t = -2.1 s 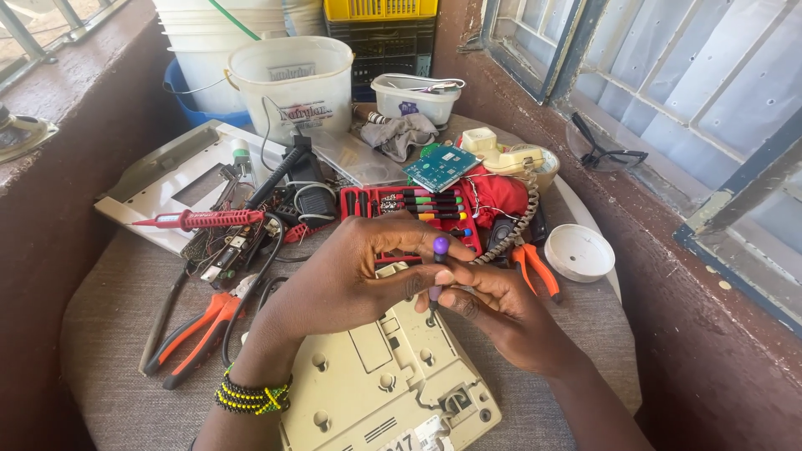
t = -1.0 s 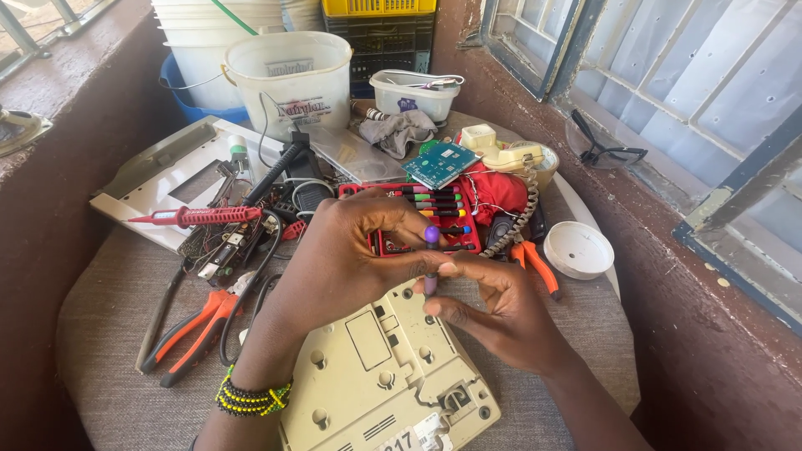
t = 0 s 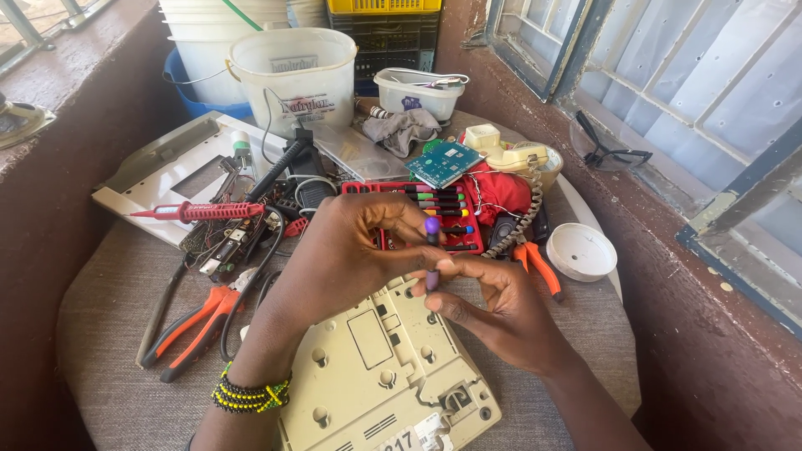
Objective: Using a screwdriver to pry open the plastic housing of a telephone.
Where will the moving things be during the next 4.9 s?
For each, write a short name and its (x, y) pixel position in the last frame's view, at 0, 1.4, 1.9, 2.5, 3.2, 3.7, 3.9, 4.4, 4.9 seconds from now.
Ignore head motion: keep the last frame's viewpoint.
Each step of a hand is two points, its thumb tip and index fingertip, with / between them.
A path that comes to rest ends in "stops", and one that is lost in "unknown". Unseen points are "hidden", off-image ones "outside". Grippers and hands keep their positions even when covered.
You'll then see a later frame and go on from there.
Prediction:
left hand: (452, 259)/(427, 253) (458, 265)/(437, 257) (456, 268)/(438, 267) (453, 251)/(468, 233) (454, 269)/(477, 228) (449, 254)/(473, 240) (451, 251)/(445, 240) (443, 255)/(475, 226) (453, 270)/(467, 244)
right hand: (430, 301)/(423, 281) (435, 296)/(435, 279) (439, 295)/(422, 282) (439, 293)/(416, 292) (440, 298)/(426, 275) (444, 286)/(421, 283) (429, 306)/(425, 272) (441, 286)/(410, 265) (440, 292)/(419, 300)

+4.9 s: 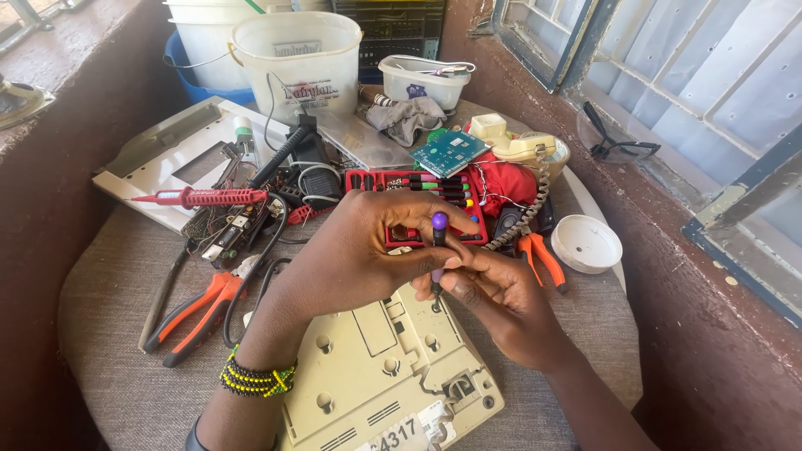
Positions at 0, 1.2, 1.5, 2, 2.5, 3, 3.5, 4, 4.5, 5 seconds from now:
left hand: (460, 257)/(475, 231) (462, 256)/(444, 249) (467, 267)/(472, 240) (475, 262)/(417, 247) (468, 260)/(434, 254) (465, 255)/(433, 246) (466, 253)/(469, 227) (456, 243)/(465, 214) (461, 241)/(469, 207) (466, 256)/(471, 238)
right hand: (446, 279)/(424, 288) (440, 286)/(424, 280) (447, 279)/(417, 273) (434, 291)/(420, 274) (441, 285)/(440, 279) (441, 292)/(441, 270) (437, 293)/(432, 265) (439, 287)/(417, 270) (439, 286)/(431, 285) (447, 286)/(441, 270)

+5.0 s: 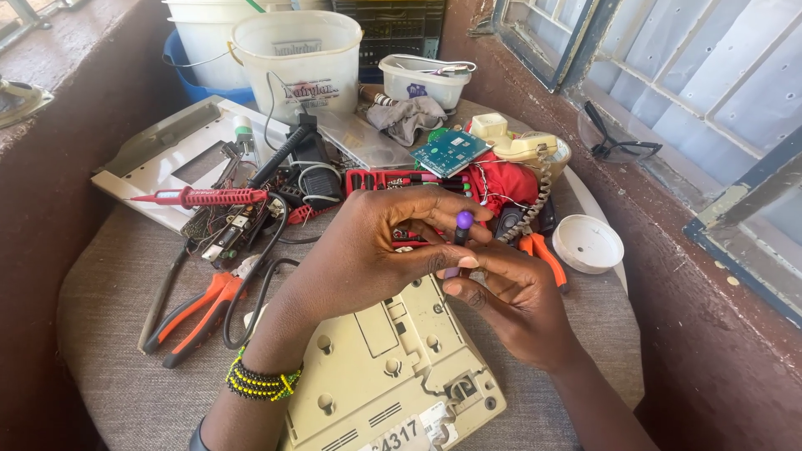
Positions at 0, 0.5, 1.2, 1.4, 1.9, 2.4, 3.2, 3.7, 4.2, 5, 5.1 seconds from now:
left hand: (471, 256)/(477, 238) (464, 251)/(484, 223) (473, 255)/(467, 235) (482, 252)/(430, 233) (477, 248)/(481, 228) (481, 256)/(478, 239) (474, 240)/(440, 225) (484, 263)/(459, 245) (484, 267)/(488, 250) (476, 269)/(480, 252) (473, 256)/(467, 256)
right hand: (451, 286)/(445, 270) (456, 286)/(440, 275) (451, 282)/(426, 289) (444, 295)/(433, 291) (450, 296)/(455, 275) (447, 293)/(443, 286) (453, 295)/(448, 257) (453, 287)/(449, 267) (448, 293)/(451, 274) (459, 284)/(439, 286) (457, 284)/(435, 296)

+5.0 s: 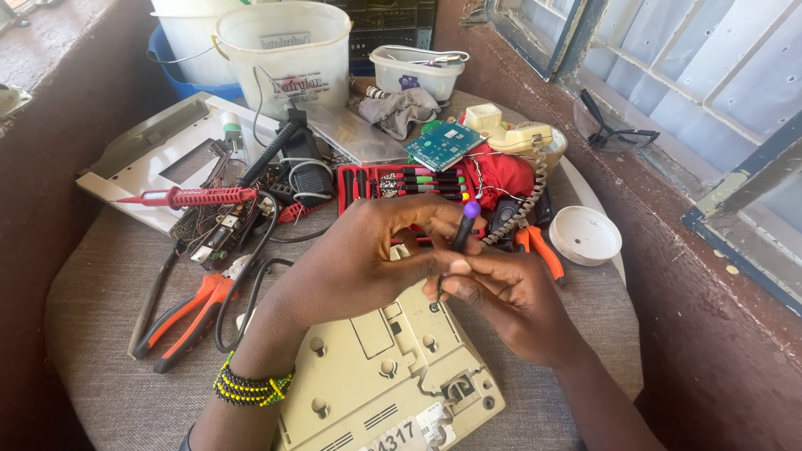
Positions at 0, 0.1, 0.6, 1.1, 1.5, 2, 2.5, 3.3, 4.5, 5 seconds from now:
purple-capped precision screwdriver: (455, 251) (448, 254) (441, 250) (434, 249) (437, 250) (427, 247) (435, 246) (439, 254) (433, 246) (433, 249)
left hand: (466, 265)/(470, 247) (462, 253)/(456, 252) (457, 233)/(486, 197) (465, 228)/(464, 217) (462, 238)/(465, 220) (462, 248)/(452, 224) (457, 252)/(429, 250) (465, 251)/(448, 234) (450, 238)/(472, 198) (453, 248)/(475, 202)
right hand: (449, 282)/(429, 283) (446, 281)/(425, 293) (439, 289)/(418, 267) (437, 286)/(424, 270) (434, 295)/(428, 271) (431, 290)/(424, 279) (430, 294)/(419, 289) (434, 289)/(427, 287) (435, 285)/(413, 298) (443, 284)/(423, 300)

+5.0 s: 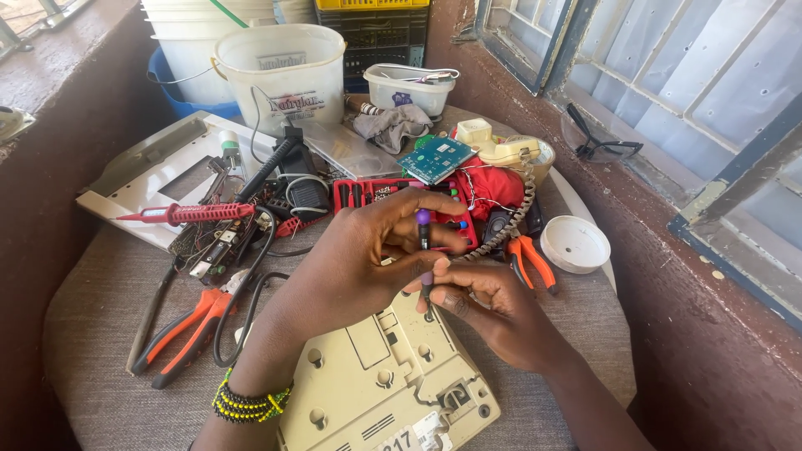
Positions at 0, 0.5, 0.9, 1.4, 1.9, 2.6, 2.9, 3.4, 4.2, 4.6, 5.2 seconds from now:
purple-capped precision screwdriver: (425, 259) (428, 257) (426, 260) (437, 264) (433, 259) (433, 253) (433, 260) (434, 264) (435, 276) (443, 290) (443, 282)
left hand: (444, 258)/(464, 214) (443, 252)/(459, 213) (438, 260)/(460, 215) (452, 266)/(457, 204) (440, 259)/(454, 213) (454, 258)/(445, 228) (457, 268)/(430, 249) (456, 269)/(427, 257) (445, 286)/(470, 271) (456, 316)/(449, 304) (457, 290)/(482, 286)
right hand: (435, 293)/(418, 309) (431, 295)/(412, 304) (430, 301)/(414, 292) (423, 306)/(432, 291) (429, 298)/(415, 308) (428, 299)/(425, 295) (428, 303)/(420, 298) (431, 307)/(427, 289) (424, 316)/(424, 298) (426, 319)/(469, 324) (429, 317)/(416, 297)

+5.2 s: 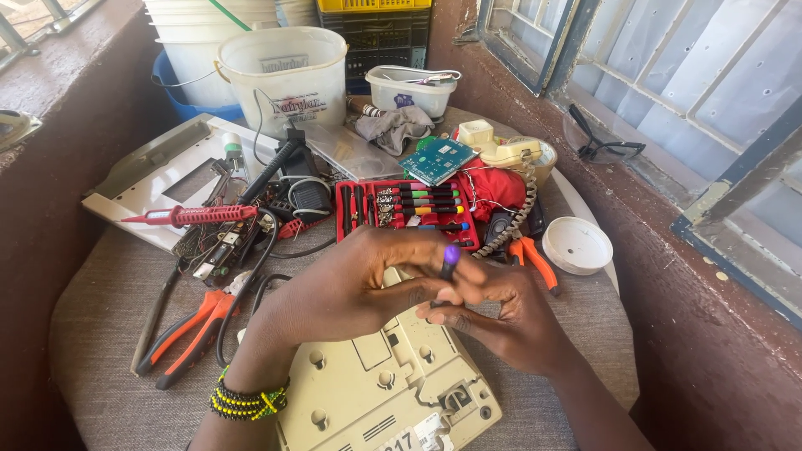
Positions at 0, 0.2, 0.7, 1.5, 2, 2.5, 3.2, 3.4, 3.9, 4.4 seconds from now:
purple-capped precision screwdriver: (442, 283) (445, 284) (441, 271) (440, 271) (444, 264) (440, 266) (435, 272) (436, 270) (428, 239) (437, 260)
left hand: (456, 291)/(481, 287) (462, 294)/(467, 289) (469, 293)/(431, 276) (476, 300)/(417, 269) (465, 292)/(435, 279) (461, 278)/(447, 276) (463, 292)/(460, 280) (468, 302)/(413, 278) (456, 255)/(416, 254) (458, 285)/(464, 269)
right hand: (429, 317)/(416, 298) (428, 315)/(466, 324) (433, 306)/(420, 298) (431, 304)/(413, 284) (426, 307)/(439, 315) (434, 304)/(414, 300) (439, 301)/(417, 283) (431, 309)/(427, 309) (444, 302)/(435, 293) (441, 306)/(438, 290)

